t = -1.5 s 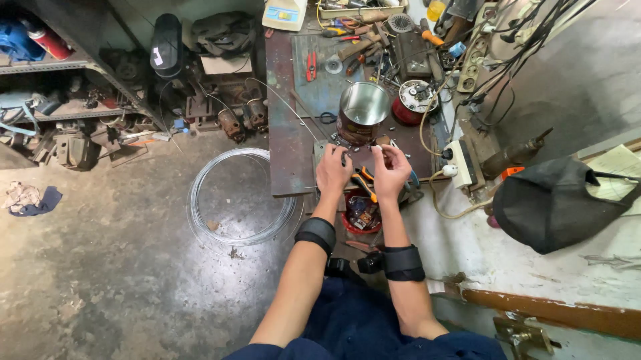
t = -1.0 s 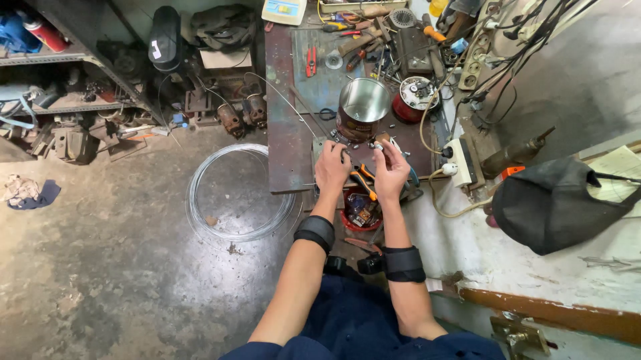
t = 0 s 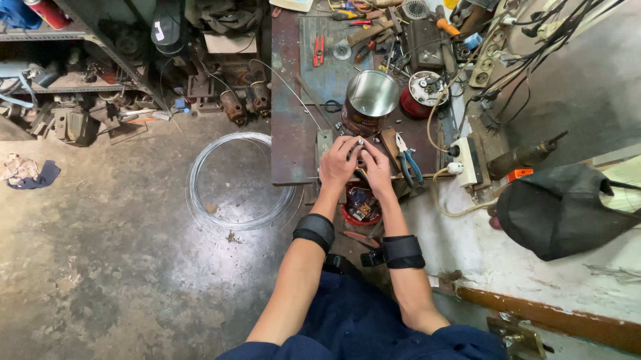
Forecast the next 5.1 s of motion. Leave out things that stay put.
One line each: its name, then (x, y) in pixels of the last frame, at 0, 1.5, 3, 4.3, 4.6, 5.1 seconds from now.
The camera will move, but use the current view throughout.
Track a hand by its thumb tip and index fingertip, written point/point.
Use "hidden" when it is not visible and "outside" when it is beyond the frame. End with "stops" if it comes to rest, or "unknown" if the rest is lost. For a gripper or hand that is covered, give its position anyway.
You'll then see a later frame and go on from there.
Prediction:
blue-handled pliers: (406, 157) (379, 157) (381, 160) (381, 155) (379, 158) (380, 160)
right hand: (364, 151)/(362, 137) (384, 178)/(388, 164) (378, 174)/(390, 149) stops

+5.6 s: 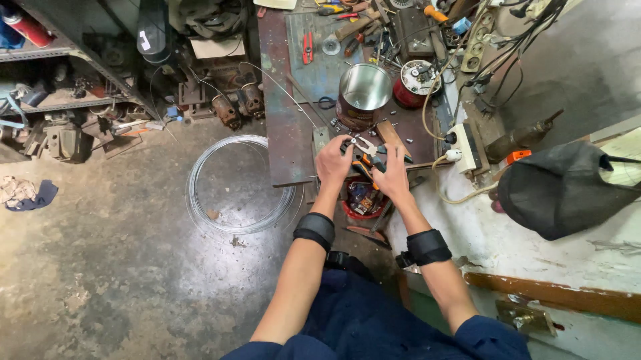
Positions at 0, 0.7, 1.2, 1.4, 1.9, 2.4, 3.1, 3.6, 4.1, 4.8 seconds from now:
blue-handled pliers: (375, 152) (392, 151) (396, 146) (396, 147) (401, 150) stops
small metal wire spring: (354, 140) (354, 138) (355, 139) (355, 140) (356, 142) (379, 109) hidden hidden hidden hidden
right hand: (375, 168)/(384, 146) (387, 165)/(403, 148) (388, 156)/(409, 142) (389, 159)/(411, 142) (358, 145)/(358, 140) (374, 110)/(378, 103) (363, 155)/(369, 134) (351, 182)/(361, 147) (350, 192)/(361, 147) (347, 180)/(361, 148)

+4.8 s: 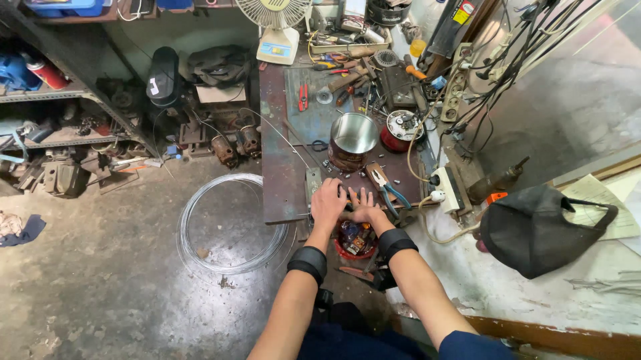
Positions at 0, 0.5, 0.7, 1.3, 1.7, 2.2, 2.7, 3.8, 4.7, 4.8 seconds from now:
length of thin steel wire: (279, 133) (279, 133) (279, 133) (279, 133) (279, 133) (277, 133) (246, 175) (255, 241) (275, 286) (274, 287)
left hand: (341, 187)/(339, 183) (342, 187)/(340, 183) (342, 188)/(340, 184) (341, 189)/(339, 186) (339, 190)/(343, 183) (310, 177)/(316, 171) (307, 173)/(311, 173) (303, 193)/(309, 183) (301, 228)/(297, 221) (301, 228)/(299, 222)
right hand: (336, 218)/(350, 188) (336, 218)/(350, 189) (336, 218)/(349, 188) (335, 215)/(347, 188) (338, 219)/(351, 186) (337, 221)/(351, 186) (337, 222)/(351, 187) (335, 221)/(350, 189) (332, 222)/(331, 214) (332, 226)/(328, 221)

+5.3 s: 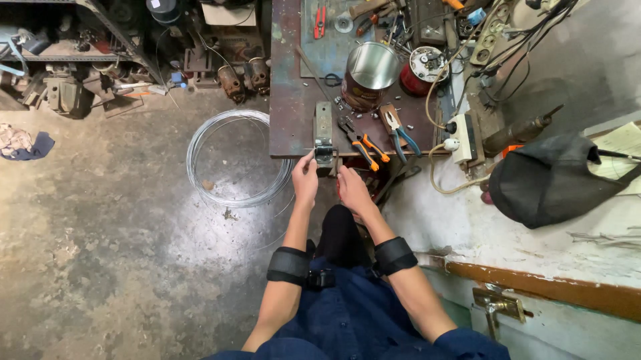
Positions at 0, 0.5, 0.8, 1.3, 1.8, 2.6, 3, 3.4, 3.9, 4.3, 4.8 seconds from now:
metal crank rod of winding jig: (337, 163) (334, 158) (334, 151) (332, 153) (332, 152) (332, 155) (333, 158) (332, 159) (334, 157) (335, 145) (334, 142)
right hand: (340, 175)/(342, 177) (334, 164)/(341, 159) (334, 166)/(340, 149) (333, 165)/(338, 146) (332, 169)/(338, 145) (333, 159)/(339, 153) (333, 166)/(338, 157) (329, 174)/(336, 163) (340, 163)/(336, 158) (340, 142)/(339, 139) (338, 138)/(337, 135)

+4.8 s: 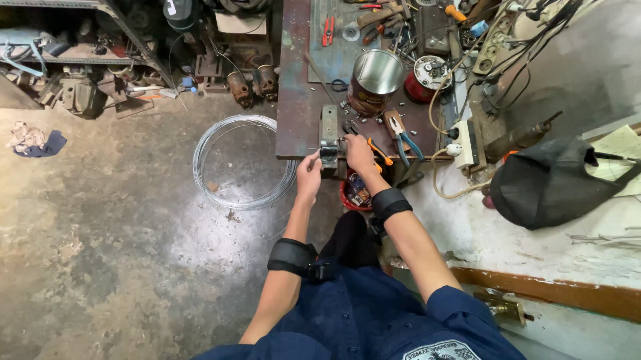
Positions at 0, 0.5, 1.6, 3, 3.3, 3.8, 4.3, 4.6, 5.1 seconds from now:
length of thin steel wire: (291, 211) (290, 212) (320, 164) stops
metal crank rod of winding jig: (343, 144) (341, 145) (345, 164) (347, 138) (345, 144) (347, 169) (351, 148) (343, 142) (348, 173)
left hand: (320, 160)/(320, 151) (319, 161)/(320, 152) (323, 166)/(324, 160) stops
right hand: (347, 140)/(346, 137) (346, 139)/(344, 137) (352, 175)/(351, 175) (353, 125)/(352, 127) (348, 134)/(348, 136) (352, 178)/(354, 183) (358, 138)/(357, 142) (349, 131)/(349, 129) (355, 183)/(354, 178)

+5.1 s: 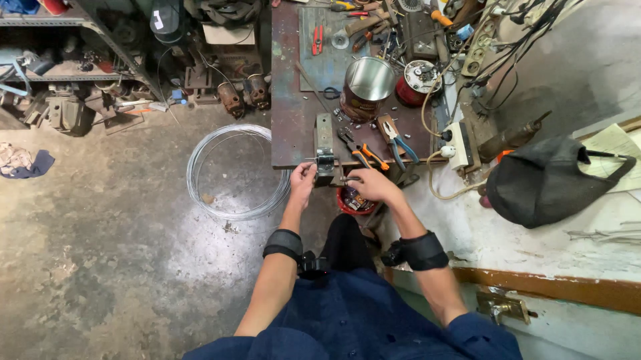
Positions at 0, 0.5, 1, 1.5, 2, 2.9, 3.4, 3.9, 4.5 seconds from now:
metal crank rod of winding jig: (342, 174) (338, 144) (337, 162) (336, 166) (339, 171) (339, 160) (343, 155) (337, 153) (344, 153)
right hand: (349, 184)/(348, 179) (344, 132)/(345, 129) (339, 165)/(339, 162) (341, 172)/(341, 170) (347, 181)/(347, 176) (341, 159)/(339, 163) (351, 152)/(351, 162) (339, 143)/(340, 146) (351, 149)/(354, 155)

